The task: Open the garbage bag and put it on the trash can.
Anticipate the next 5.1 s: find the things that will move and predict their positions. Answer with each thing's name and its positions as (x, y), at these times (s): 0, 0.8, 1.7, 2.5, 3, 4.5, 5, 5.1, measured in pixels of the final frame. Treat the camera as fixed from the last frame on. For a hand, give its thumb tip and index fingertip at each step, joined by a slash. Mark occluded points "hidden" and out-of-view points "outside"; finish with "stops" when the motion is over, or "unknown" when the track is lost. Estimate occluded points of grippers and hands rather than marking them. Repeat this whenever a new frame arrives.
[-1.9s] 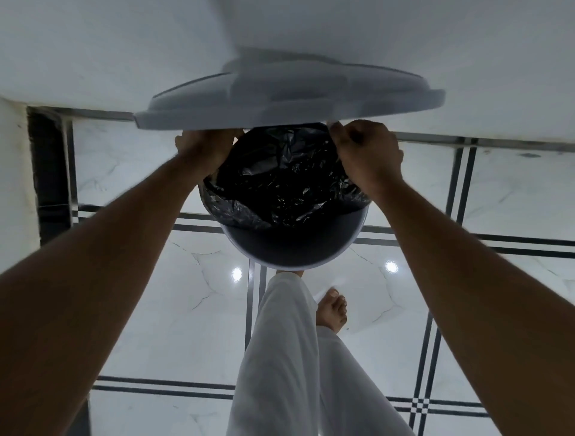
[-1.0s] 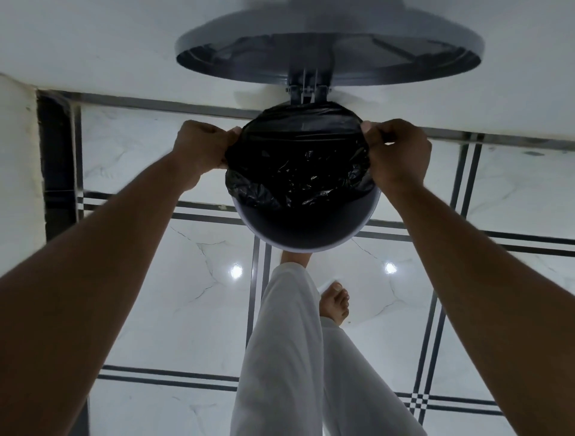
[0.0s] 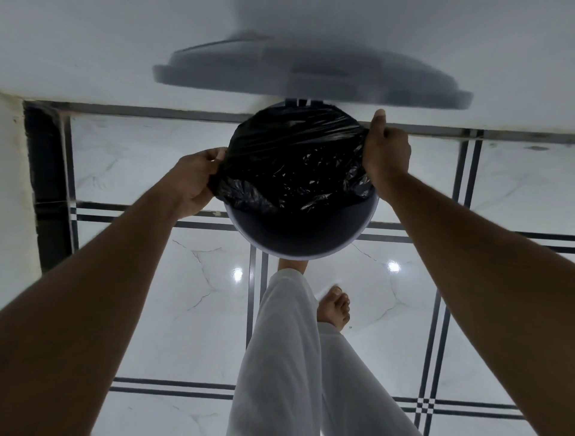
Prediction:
black garbage bag: (293, 160) (297, 161) (295, 174) (303, 182) (301, 179) stops
left hand: (220, 182)/(222, 169) (227, 195)/(224, 204) (209, 219)/(216, 210) (229, 256)/(225, 234) (235, 254)/(238, 241) (239, 234)/(246, 224) (228, 215)/(250, 200) (229, 222)/(250, 203)
right hand: (385, 116)/(371, 152) (379, 172)/(375, 178) (393, 204)/(385, 194) (392, 216)/(386, 215) (394, 204)/(384, 210) (374, 214)/(370, 205) (392, 186)/(379, 197) (394, 184)/(374, 198)

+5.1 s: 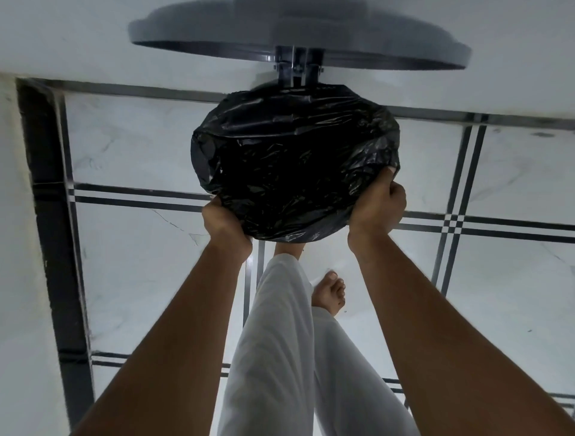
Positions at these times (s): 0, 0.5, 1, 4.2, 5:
black garbage bag: (293, 161) (296, 158) (294, 160) (283, 174) (281, 169)
left hand: (223, 204)/(244, 185) (210, 191)/(218, 188) (197, 153)/(225, 156) (214, 110)/(228, 146) (204, 92)/(206, 116)
right hand: (390, 168)/(370, 182) (389, 148)/(367, 171) (382, 138)/(357, 153) (352, 107)/(337, 145) (365, 84)/(356, 113)

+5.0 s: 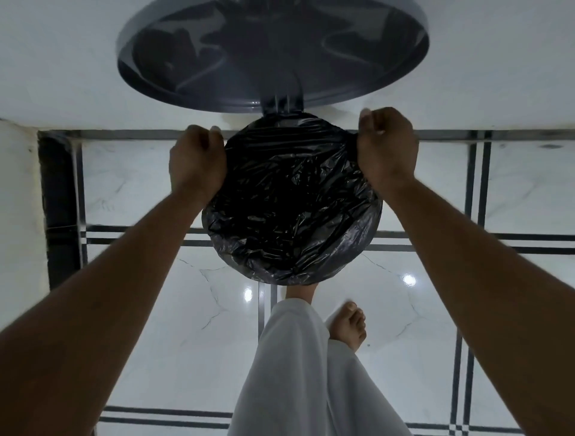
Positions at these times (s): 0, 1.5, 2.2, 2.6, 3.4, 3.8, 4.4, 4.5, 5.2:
left hand: (212, 130)/(215, 151) (236, 132)/(237, 151) (221, 127)/(217, 138) (218, 220)/(235, 232) (296, 199)/(298, 197) (318, 206)/(288, 182) (314, 221)/(292, 194) (312, 216)/(292, 192) (309, 187)/(303, 171)
right hand: (369, 110)/(362, 138) (341, 118)/(341, 163) (368, 107)/(352, 141) (376, 194)/(371, 207) (364, 178)/(368, 169) (355, 185)/(376, 161) stops

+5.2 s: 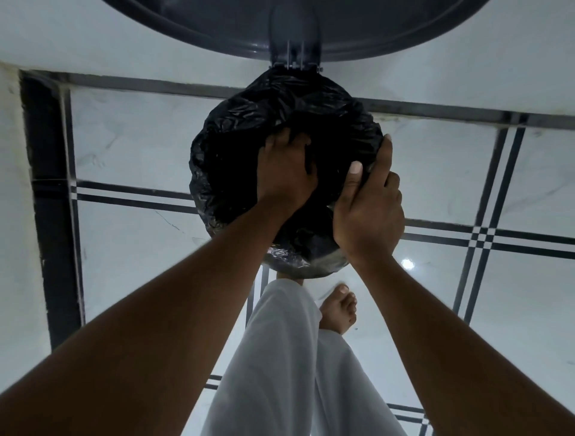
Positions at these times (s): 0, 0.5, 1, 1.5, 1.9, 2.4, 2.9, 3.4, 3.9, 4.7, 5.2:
black garbage bag: (287, 171) (288, 172) (288, 170) (288, 169) (295, 177) (295, 174) (294, 168) (296, 165) (393, 184) stops
left hand: (310, 161)/(305, 141) (312, 206)/(300, 156) (315, 176)/(300, 159) (301, 188)/(299, 180) (202, 114)/(216, 143) (188, 193)/(224, 207) (187, 190)/(224, 192) (203, 187)/(227, 202) (159, 90)/(144, 71) (249, 281)/(242, 248) (242, 293)/(237, 254)
right hand: (359, 161)/(391, 136) (360, 160)/(394, 135) (359, 161)/(390, 138) (364, 158)/(393, 134) (404, 146)/(377, 158) (401, 199)/(364, 199) (378, 196)/(353, 193) (390, 187)/(366, 186) (469, 113)/(482, 85) (314, 249)/(325, 224) (298, 297)/(299, 274)

